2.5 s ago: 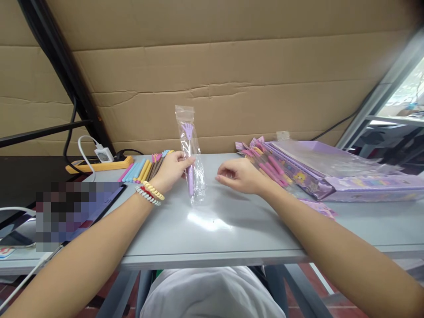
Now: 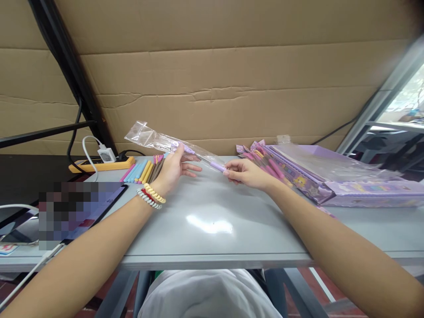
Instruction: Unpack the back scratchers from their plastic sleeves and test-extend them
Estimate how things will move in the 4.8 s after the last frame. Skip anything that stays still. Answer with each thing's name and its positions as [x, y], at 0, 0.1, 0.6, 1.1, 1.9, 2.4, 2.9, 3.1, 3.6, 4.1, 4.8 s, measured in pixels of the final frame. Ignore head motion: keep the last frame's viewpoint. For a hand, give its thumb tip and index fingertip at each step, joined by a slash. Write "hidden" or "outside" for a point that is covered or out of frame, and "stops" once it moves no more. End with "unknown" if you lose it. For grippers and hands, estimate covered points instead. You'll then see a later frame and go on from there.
purple telescopic back scratcher: [199, 156] [201, 157] [214, 154] [252, 130] [251, 137] [241, 154] [233, 166] [234, 168] [213, 165] [209, 171] [214, 167]
clear plastic sleeve: [176, 148] [176, 148] [182, 148] [165, 142] [185, 207] [192, 199] stops
left hand: [187, 139]/[193, 154] [187, 139]/[193, 154] [174, 137]/[181, 150] [143, 137]/[149, 142] [192, 169]/[187, 163] [201, 180]/[199, 180] [208, 181]/[214, 177] [200, 176]/[208, 175] [202, 172]/[193, 176] [210, 174]/[206, 176] [214, 169]/[207, 178]
right hand: [222, 174]/[224, 176] [222, 174]/[223, 176] [228, 161]/[232, 167] [255, 136]/[253, 156] [241, 141]/[245, 157] [228, 156]/[237, 167] [220, 168]/[211, 172] [221, 165]/[213, 169] [224, 160]/[223, 165] [217, 172]/[222, 180] [220, 161]/[224, 169]

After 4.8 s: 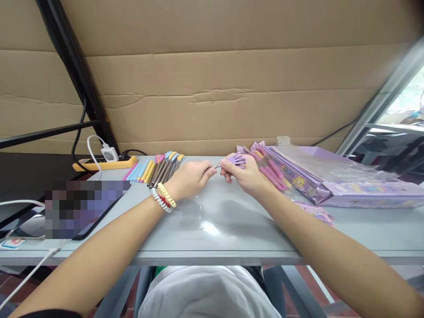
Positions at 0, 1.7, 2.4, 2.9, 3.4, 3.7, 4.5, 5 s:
purple telescopic back scratcher: [215, 167] [260, 141] [249, 145] [235, 147] [232, 147] [215, 144] [202, 167] [210, 162]
left hand: [214, 169]/[207, 177] [167, 149]/[168, 154] [169, 152]/[164, 158] [159, 154]/[158, 159] [164, 157]/[158, 159] [168, 154]/[162, 155] [200, 168]/[195, 170] [210, 166]/[206, 171]
right hand: [220, 161]/[224, 169] [401, 119]/[386, 135] [360, 132]/[356, 132] unknown

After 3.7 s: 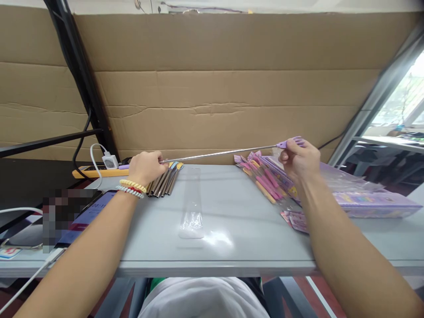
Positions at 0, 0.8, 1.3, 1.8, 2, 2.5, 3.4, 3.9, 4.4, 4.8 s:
purple telescopic back scratcher: [213, 154] [201, 176] [209, 171] [239, 151] [250, 153] [244, 152] [236, 153] [216, 156] [211, 161] [209, 172]
left hand: [168, 163]/[162, 163] [199, 177]/[194, 179] [209, 175]/[204, 180] [166, 164]/[161, 169] [165, 164]/[159, 168] [159, 158]/[149, 163] [167, 165]/[161, 169] [169, 167]/[164, 172] [178, 169]/[173, 175] [200, 177]/[196, 186]
right hand: [281, 138]/[290, 144] [213, 172]/[214, 179] [224, 160]/[220, 164] [336, 136]/[324, 141] [359, 141]/[348, 145] [352, 142]/[350, 149] [320, 132]/[304, 142] [282, 131]/[270, 146] [259, 145]/[250, 153] [228, 160]/[221, 166]

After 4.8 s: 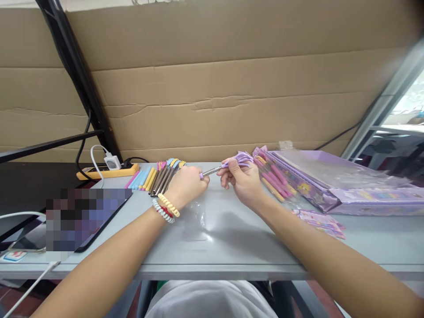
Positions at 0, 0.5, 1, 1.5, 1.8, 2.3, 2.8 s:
purple telescopic back scratcher: [212, 170] [216, 172] [218, 171] [244, 150] [239, 152] [257, 150] [274, 143]
left hand: [203, 175]/[199, 185] [210, 178]/[206, 188] [210, 176]/[202, 183] [190, 170]/[185, 177] [188, 171]/[184, 179] [198, 172]/[194, 180] [220, 179]/[222, 182]
right hand: [232, 158]/[225, 164] [217, 171]/[217, 170] [218, 171]/[224, 170] [266, 137]/[270, 142] [267, 137]/[268, 142] [237, 153]/[238, 157] [231, 158]/[229, 171]

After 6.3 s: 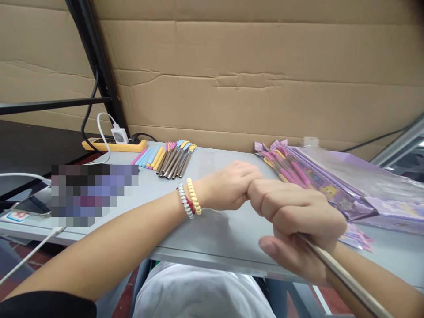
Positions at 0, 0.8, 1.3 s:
purple telescopic back scratcher: [325, 257] [257, 204] [260, 199]
left hand: [254, 190]/[255, 195] [256, 205]/[244, 205] [259, 208]/[247, 201]
right hand: [260, 237]/[291, 248] [257, 268]/[301, 309] [318, 238]/[352, 253]

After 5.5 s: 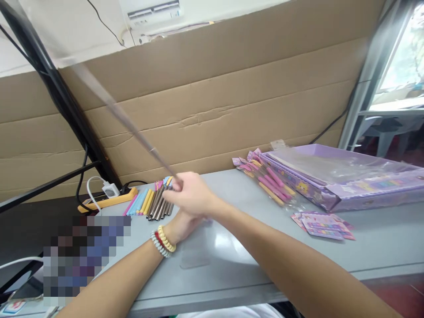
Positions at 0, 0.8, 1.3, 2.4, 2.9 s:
purple telescopic back scratcher: [116, 110] [258, 114] [259, 127] [252, 125] [254, 128]
right hand: [168, 193]/[182, 191] [202, 168]/[218, 169] [207, 166]/[220, 170] [207, 172]/[221, 170] [211, 166]/[225, 165]

